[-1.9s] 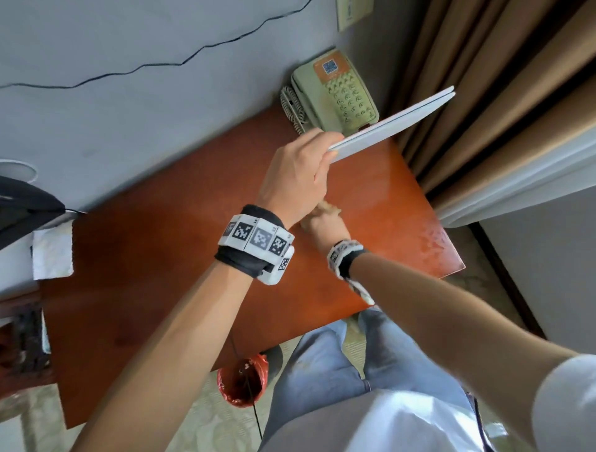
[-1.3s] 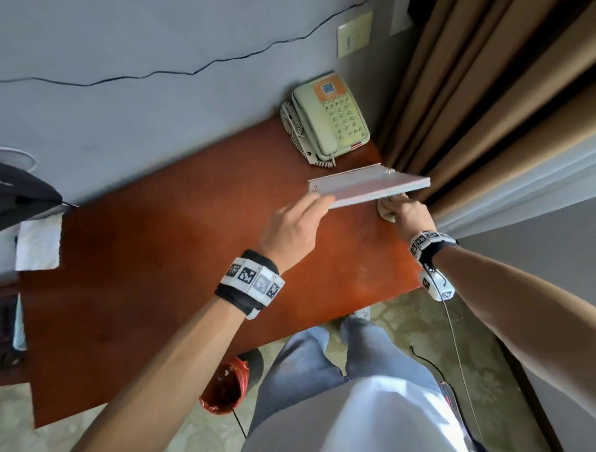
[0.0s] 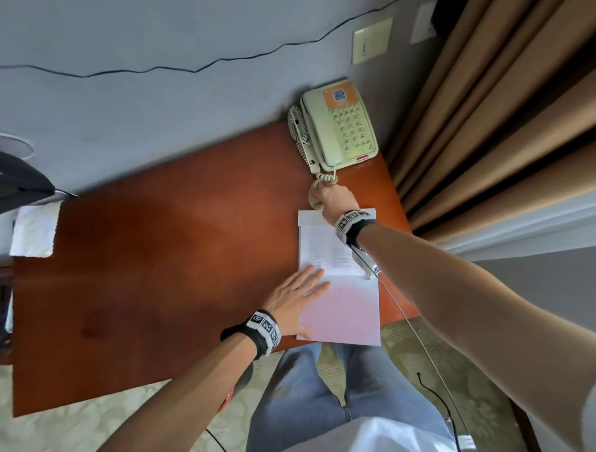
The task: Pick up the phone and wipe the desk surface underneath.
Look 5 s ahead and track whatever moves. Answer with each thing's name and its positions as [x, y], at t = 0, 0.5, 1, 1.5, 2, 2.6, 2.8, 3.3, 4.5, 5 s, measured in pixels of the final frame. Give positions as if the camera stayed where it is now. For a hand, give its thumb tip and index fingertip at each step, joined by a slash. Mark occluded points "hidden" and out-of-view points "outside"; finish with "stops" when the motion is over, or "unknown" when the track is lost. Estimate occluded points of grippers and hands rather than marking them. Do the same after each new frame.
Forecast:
white and pink folder: [339, 278] [373, 265] stops
cream desk telephone: [336, 125] [336, 125] [336, 125] [336, 125] [336, 125] [338, 120] [338, 115] [338, 96] [314, 85] [314, 90]
beige cleaning rag: [318, 193] [334, 182] [374, 164] [384, 173] [382, 158] [381, 162] [380, 164] [341, 175] [348, 131] [337, 132]
left hand: [308, 335]/[327, 280] [355, 330]/[360, 271] [367, 324]/[368, 268] [318, 203]/[326, 161] [320, 169]/[336, 147] [325, 179]/[330, 146] [325, 170]/[330, 136] [317, 121]/[323, 84] [299, 97]/[290, 74] [297, 107]/[291, 89]
right hand: [335, 206]/[320, 203] [347, 184]/[332, 186] [388, 170]/[377, 177] [396, 191]/[386, 178] [383, 166]/[376, 158] [383, 174]/[374, 172] [378, 179]/[369, 176] [346, 194]/[334, 178] [347, 144]/[346, 136] [343, 145]/[335, 138]

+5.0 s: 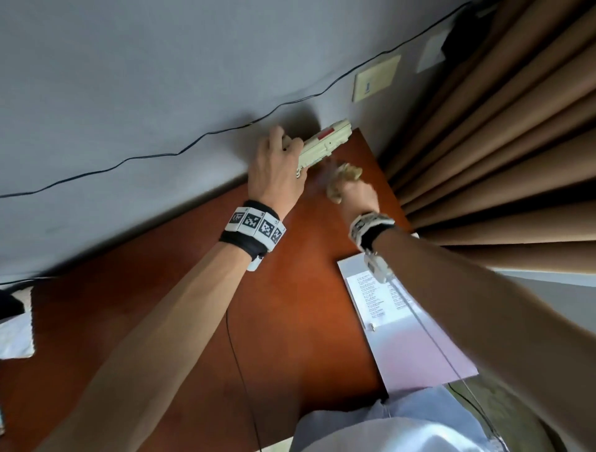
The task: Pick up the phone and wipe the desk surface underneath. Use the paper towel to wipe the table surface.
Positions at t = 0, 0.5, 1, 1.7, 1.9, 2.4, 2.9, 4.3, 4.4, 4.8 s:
cream desk telephone: [317, 146] [311, 127] [303, 126] [317, 136] [331, 139] [355, 157] [352, 170] [344, 185] stops
beige cleaning rag: [343, 180] [291, 208] [322, 151] [347, 154] [354, 199] [426, 189] [424, 192] [167, 431] outside outside
left hand: [302, 173]/[292, 155] [292, 156]/[280, 134] [286, 157]/[273, 135] [295, 163]/[289, 142] [313, 168]/[310, 146] [347, 197]/[354, 170] [347, 218]/[362, 192] [147, 433]/[151, 418] [124, 445]/[132, 431] outside
right hand: [352, 195]/[340, 185] [306, 232]/[290, 212] [326, 171]/[318, 156] [358, 183]/[339, 169] [367, 221]/[346, 212] [433, 205]/[428, 183] [433, 208]/[425, 189] [197, 420]/[183, 437] [175, 442]/outside outside

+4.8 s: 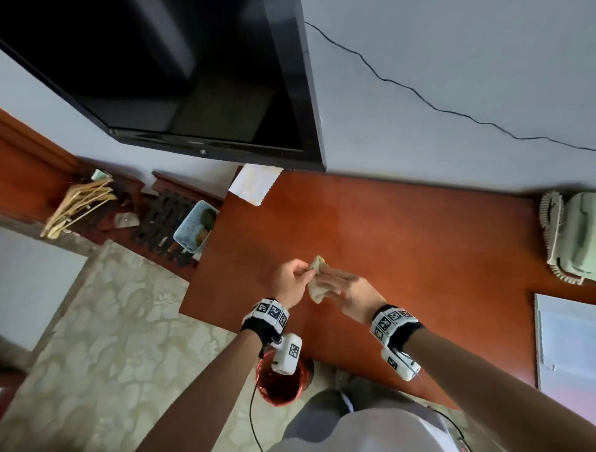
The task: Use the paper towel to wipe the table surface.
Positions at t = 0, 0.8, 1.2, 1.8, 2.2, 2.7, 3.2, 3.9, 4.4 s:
beige cleaning rag: [319, 281] [272, 249] [231, 239] [254, 221] [270, 202] [283, 196] [268, 182] [242, 175] [242, 175]
white paper towel: [255, 183] [255, 183] [255, 183] [255, 183] [255, 183] [252, 185] [227, 179] [186, 191] [268, 239]
left hand: [314, 273]/[312, 272] [268, 259]/[264, 237] [224, 231]/[225, 238] [237, 215]/[243, 220] [248, 208]/[253, 204] [257, 196]/[257, 192] [208, 178]/[209, 178] [177, 191]/[179, 188] [222, 244]/[233, 238]
right hand: [328, 294]/[315, 277] [271, 237]/[276, 240] [231, 245]/[236, 239] [263, 216]/[264, 212] [278, 198]/[281, 195] [272, 217]/[273, 202] [251, 199]/[258, 185] [206, 189]/[213, 193] [251, 265]/[259, 258]

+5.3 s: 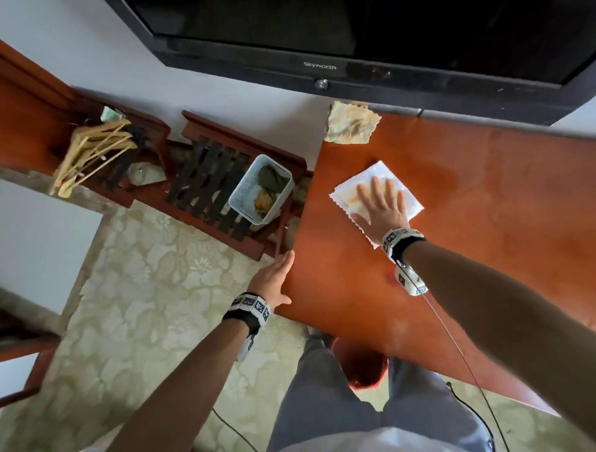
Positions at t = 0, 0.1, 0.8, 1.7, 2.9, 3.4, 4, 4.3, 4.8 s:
white paper towel: [376, 200] [371, 196] [347, 175] [329, 165] [320, 234] [318, 230] [334, 249] [351, 172] [332, 311]
left hand: [289, 299]/[291, 250] [288, 298]/[290, 249] [289, 300]/[292, 249] [288, 309]/[280, 277] [280, 306]/[286, 259] [277, 319]/[273, 261] [282, 303]/[301, 238] [281, 301]/[300, 238] [286, 303]/[301, 236]
right hand: [354, 215]/[363, 187] [349, 207]/[359, 182] [333, 181]/[336, 160] [332, 170]/[315, 148] [327, 234]/[307, 220] [326, 235]/[307, 219] [345, 249]/[322, 236] [355, 181]/[344, 156] [339, 321]/[318, 308]

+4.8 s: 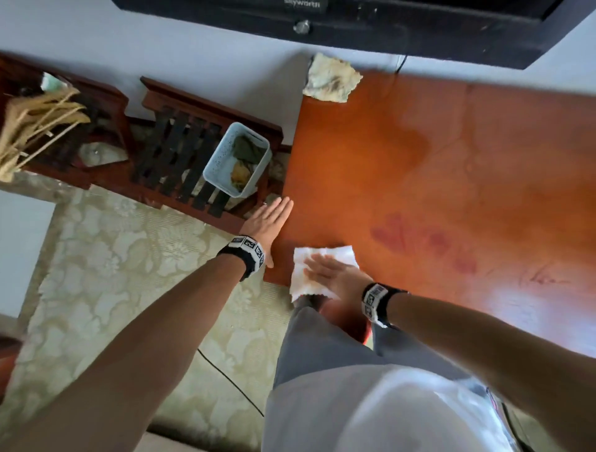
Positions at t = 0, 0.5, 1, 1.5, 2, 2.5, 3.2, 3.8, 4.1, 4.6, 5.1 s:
beige cleaning rag: [332, 78] [332, 78] [332, 78] [332, 78] [334, 77] [297, 75] [269, 77] [305, 68] [326, 88] [333, 76] [332, 75]
white paper towel: [323, 271] [348, 203] [368, 124] [367, 161] [399, 110] [379, 92] [333, 76] [325, 142] [372, 130] [386, 113] [364, 131]
left hand: [276, 268]/[288, 198] [308, 239]/[310, 168] [306, 237]/[312, 168] [319, 120]/[320, 108] [330, 88]/[339, 80] [282, 79]/[282, 77] [258, 82]/[257, 80] [293, 76]/[293, 77] [321, 109]/[327, 92] [318, 104]/[324, 74] [299, 221]/[302, 160]
right hand: [330, 281]/[308, 272] [358, 203]/[334, 187] [367, 130]/[360, 104] [371, 165]/[359, 142] [396, 112]/[396, 85] [374, 88]/[376, 62] [321, 76]/[319, 57] [326, 149]/[314, 129] [368, 137]/[365, 117] [383, 118]/[383, 94] [363, 139]/[349, 119]

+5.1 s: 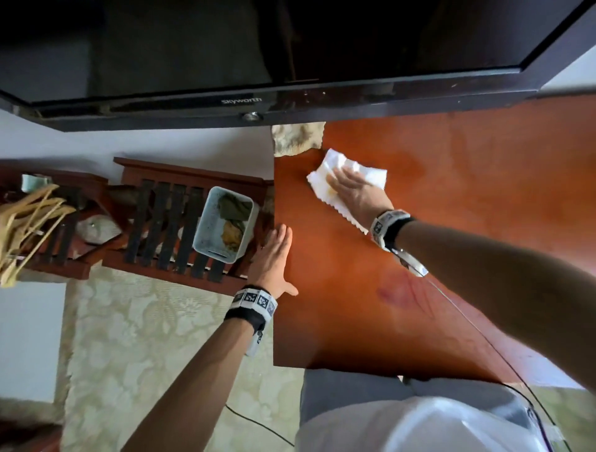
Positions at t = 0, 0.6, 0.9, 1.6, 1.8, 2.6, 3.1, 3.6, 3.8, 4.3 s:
white paper towel: [346, 185] [357, 229] [368, 134] [368, 297] [369, 353] [377, 145] [383, 173] [393, 338] [398, 359] [410, 219]
left hand: [299, 295]/[287, 229] [309, 307]/[308, 227] [309, 304]/[307, 230] [309, 307]/[308, 231] [325, 313]/[325, 237] [333, 309]/[333, 234] [333, 309]/[334, 233] [335, 309]/[335, 234] [343, 312]/[346, 233] [365, 300]/[363, 224]
right hand: [347, 195]/[327, 176] [366, 230]/[339, 219] [362, 142]/[349, 125] [382, 306]/[351, 297] [381, 365]/[352, 360] [376, 152]/[360, 132] [393, 183]/[366, 165] [403, 348]/[376, 338] [412, 380]/[388, 376] [425, 223]/[393, 210]

